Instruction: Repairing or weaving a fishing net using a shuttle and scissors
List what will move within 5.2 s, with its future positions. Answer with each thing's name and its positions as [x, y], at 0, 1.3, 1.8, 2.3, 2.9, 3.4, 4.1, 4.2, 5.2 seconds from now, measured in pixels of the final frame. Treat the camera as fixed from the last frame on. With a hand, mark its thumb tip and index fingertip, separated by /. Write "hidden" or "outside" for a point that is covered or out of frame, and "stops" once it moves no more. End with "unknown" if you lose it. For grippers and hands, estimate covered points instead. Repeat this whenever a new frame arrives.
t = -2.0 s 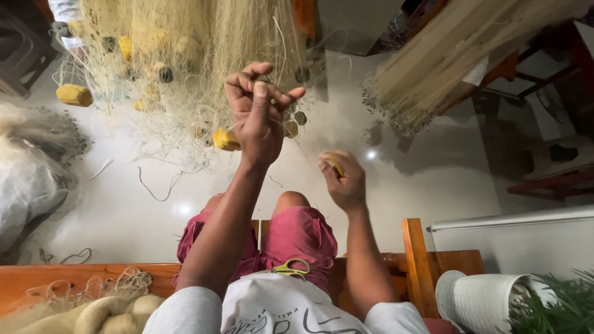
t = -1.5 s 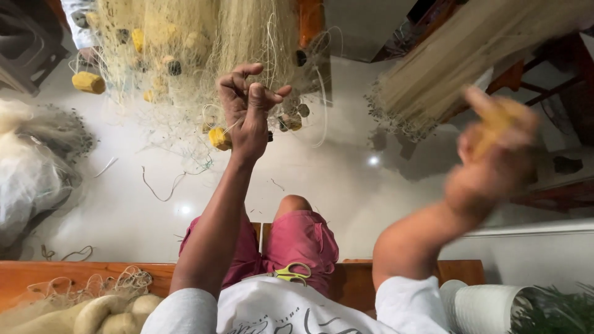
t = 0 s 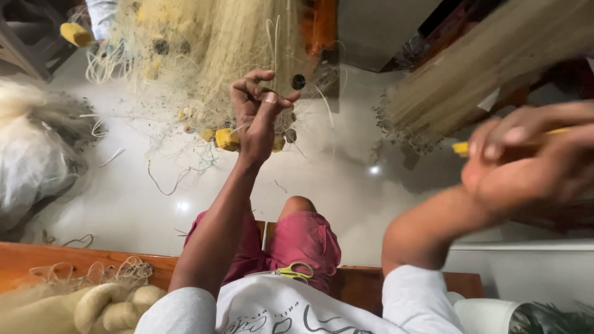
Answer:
yellow netting shuttle: [524, 139] [321, 86] [318, 87] [313, 81] [405, 90] [352, 178] [457, 171] [468, 155] [333, 235]
beige fishing net with floats and weights: [252, 65] [269, 67] [265, 69] [260, 66] [260, 63] [267, 68] [263, 71] [261, 70] [249, 71]
left hand: [274, 98]/[259, 92] [303, 116]/[267, 88] [287, 115]/[265, 92] [279, 120]/[261, 90] [279, 86]/[268, 85] [289, 100]/[273, 93] [282, 93]/[260, 94] [278, 91]/[257, 92] [264, 89]/[239, 92]
right hand: [579, 140]/[552, 114] [321, 82]/[322, 84] [319, 85]/[319, 88] [314, 79]/[317, 83] [390, 94]/[355, 84] [341, 178]/[338, 164] [417, 164]/[405, 148] [433, 152]/[420, 133] [299, 227]/[292, 219]

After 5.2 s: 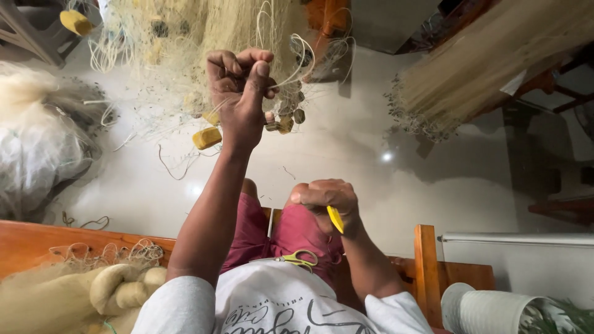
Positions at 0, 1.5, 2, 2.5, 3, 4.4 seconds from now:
yellow netting shuttle: [335, 218] [292, 10] [468, 16] [388, 139] [363, 187] [343, 122]
beige fishing net with floats and weights: [245, 46] [251, 40] [254, 34] [260, 41] [260, 43] [278, 43]
left hand: [262, 65]/[236, 70] [272, 30]/[259, 40] [282, 43]/[260, 47] [279, 52]/[255, 55] [264, 52]/[250, 54] [259, 63]/[268, 54]
right hand: [301, 210]/[293, 201] [300, 14]/outside [504, 6]/outside [383, 144]/[385, 135] [330, 178]/[325, 171] [324, 128]/[318, 123]

